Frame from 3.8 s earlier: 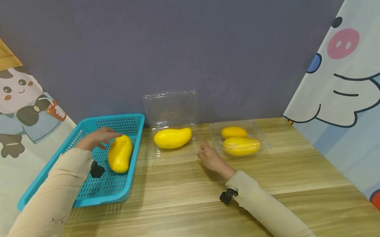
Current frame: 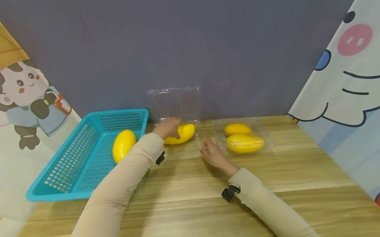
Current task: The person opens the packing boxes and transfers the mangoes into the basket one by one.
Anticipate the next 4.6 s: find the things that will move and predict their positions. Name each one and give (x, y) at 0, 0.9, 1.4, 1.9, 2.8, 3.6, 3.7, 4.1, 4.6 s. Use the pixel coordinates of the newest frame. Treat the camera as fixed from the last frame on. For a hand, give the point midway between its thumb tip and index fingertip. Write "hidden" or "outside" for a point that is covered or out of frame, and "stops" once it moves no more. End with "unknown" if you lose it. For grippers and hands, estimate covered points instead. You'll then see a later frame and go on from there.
yellow mango: (177, 134) (177, 134) (177, 135) (177, 135) (174, 126) (165, 120) (162, 120) (151, 117) (137, 114)
left hand: (182, 131) (178, 135) (178, 136) (178, 135) (175, 126) (164, 121) (161, 120) (150, 118) (135, 114)

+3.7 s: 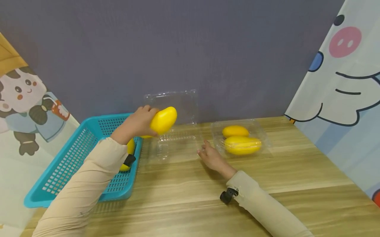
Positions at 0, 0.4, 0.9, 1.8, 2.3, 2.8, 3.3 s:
yellow mango: (160, 122) (150, 120) (135, 117) (114, 127) (107, 132) (102, 139) (100, 146)
left hand: (159, 123) (148, 121) (133, 118) (113, 127) (106, 130) (101, 137) (99, 142)

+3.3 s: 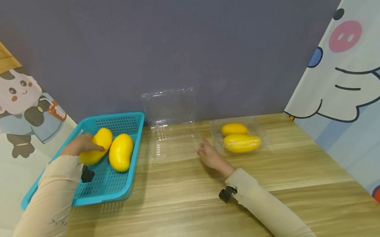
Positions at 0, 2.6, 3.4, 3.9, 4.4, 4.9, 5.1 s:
left hand: (96, 143) (96, 137) (119, 126) (145, 123) (173, 126) (198, 129) (205, 132)
right hand: (202, 144) (201, 139) (212, 132) (225, 131) (242, 131) (257, 129) (265, 129)

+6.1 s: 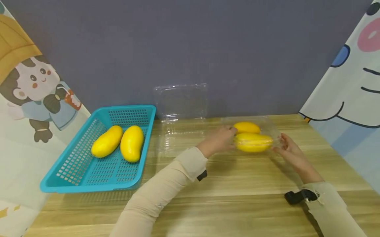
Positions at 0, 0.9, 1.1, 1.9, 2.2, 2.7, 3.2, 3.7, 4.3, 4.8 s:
left hand: (240, 140) (246, 143) (246, 143) (244, 141) (242, 141) (239, 142) (238, 142) (236, 143) (241, 142) (260, 149)
right hand: (281, 139) (281, 139) (281, 140) (278, 140) (276, 141) (274, 141) stops

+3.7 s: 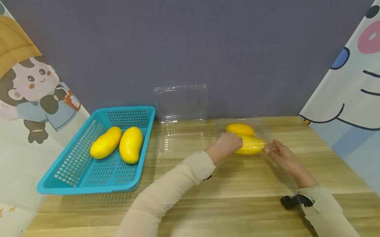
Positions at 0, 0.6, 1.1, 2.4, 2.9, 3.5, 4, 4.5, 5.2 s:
clear plastic clamshell box: (244, 136) (244, 136) (244, 137) (243, 136) (243, 136) (243, 136) (244, 135) (245, 133) (246, 128)
left hand: (235, 145) (241, 144) (260, 151) (262, 145) (263, 147) (255, 144) (249, 136) (244, 122) (237, 102)

